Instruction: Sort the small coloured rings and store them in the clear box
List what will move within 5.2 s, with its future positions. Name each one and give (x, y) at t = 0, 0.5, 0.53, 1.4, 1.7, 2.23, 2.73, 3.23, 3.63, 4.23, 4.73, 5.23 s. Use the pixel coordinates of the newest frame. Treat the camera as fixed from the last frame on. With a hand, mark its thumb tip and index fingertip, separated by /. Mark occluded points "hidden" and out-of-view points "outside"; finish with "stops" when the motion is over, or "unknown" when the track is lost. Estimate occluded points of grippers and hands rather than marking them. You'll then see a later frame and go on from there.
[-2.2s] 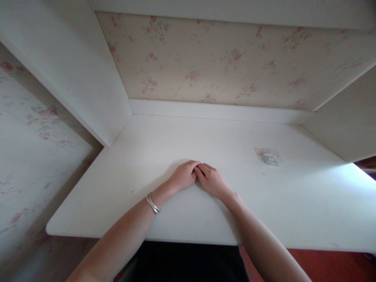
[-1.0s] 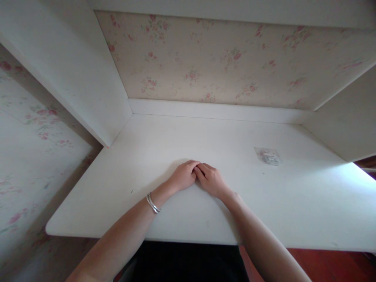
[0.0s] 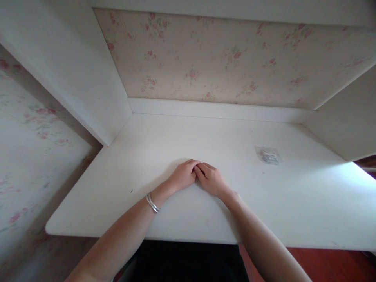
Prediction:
clear plastic box base: (269, 157) (269, 157) (269, 157) (269, 157) (258, 152) (197, 160) (200, 160) (199, 162) (197, 161) (192, 154) (163, 129) (158, 123)
clear plastic box lid: (269, 155) (269, 155) (269, 155) (269, 155) (258, 149) (198, 158) (201, 158) (201, 159) (216, 148) (218, 153) (220, 153) (217, 152)
bunch of small coloured rings: (269, 157) (269, 157) (269, 157) (269, 157) (259, 153) (198, 162) (200, 161) (198, 163) (197, 163) (191, 157) (163, 133) (165, 131)
left hand: (194, 170)/(203, 165) (194, 170)/(203, 165) (194, 170)/(203, 165) (199, 169)/(204, 166) (199, 169)/(204, 165) (207, 171)/(203, 151) (201, 171)/(193, 149) (206, 174)/(196, 151) (206, 171)/(194, 149) (199, 161)/(184, 142) (165, 136)/(163, 118) (155, 132)/(164, 119)
right hand: (196, 169)/(193, 171) (197, 168)/(193, 171) (197, 168)/(193, 171) (262, 156)/(276, 150) (252, 153)/(259, 149) (195, 167)/(197, 152) (198, 165)/(202, 151) (202, 164)/(202, 155) (217, 152)/(213, 148) (222, 152)/(221, 150) stops

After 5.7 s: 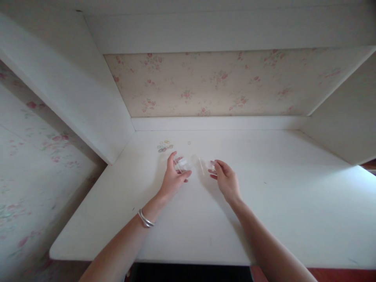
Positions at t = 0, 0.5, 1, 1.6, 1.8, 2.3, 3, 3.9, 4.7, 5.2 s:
clear plastic box base: (182, 165) (187, 173) (186, 175) (188, 183) (190, 185) (187, 176) (192, 171) (255, 163) stops
clear plastic box lid: (209, 168) (193, 174) (191, 171) (192, 181) (192, 183) (188, 174) (193, 169) (255, 161) (252, 162) (252, 162)
left hand: (191, 171)/(177, 152) (201, 185)/(188, 162) (192, 177)/(188, 164) (192, 173)/(193, 168) (189, 170)/(194, 170) (185, 166)/(185, 161) (193, 173)/(186, 160) (196, 180)/(198, 175) (197, 181)/(198, 177) (199, 182)/(199, 180)
right hand: (216, 164)/(214, 161) (198, 180)/(194, 171) (198, 183)/(193, 178) (205, 171)/(201, 167) (204, 172)/(200, 171) (200, 176)/(198, 164) (206, 172)/(205, 161) (266, 165)/(266, 163) (254, 160)/(252, 157) (200, 182)/(196, 186)

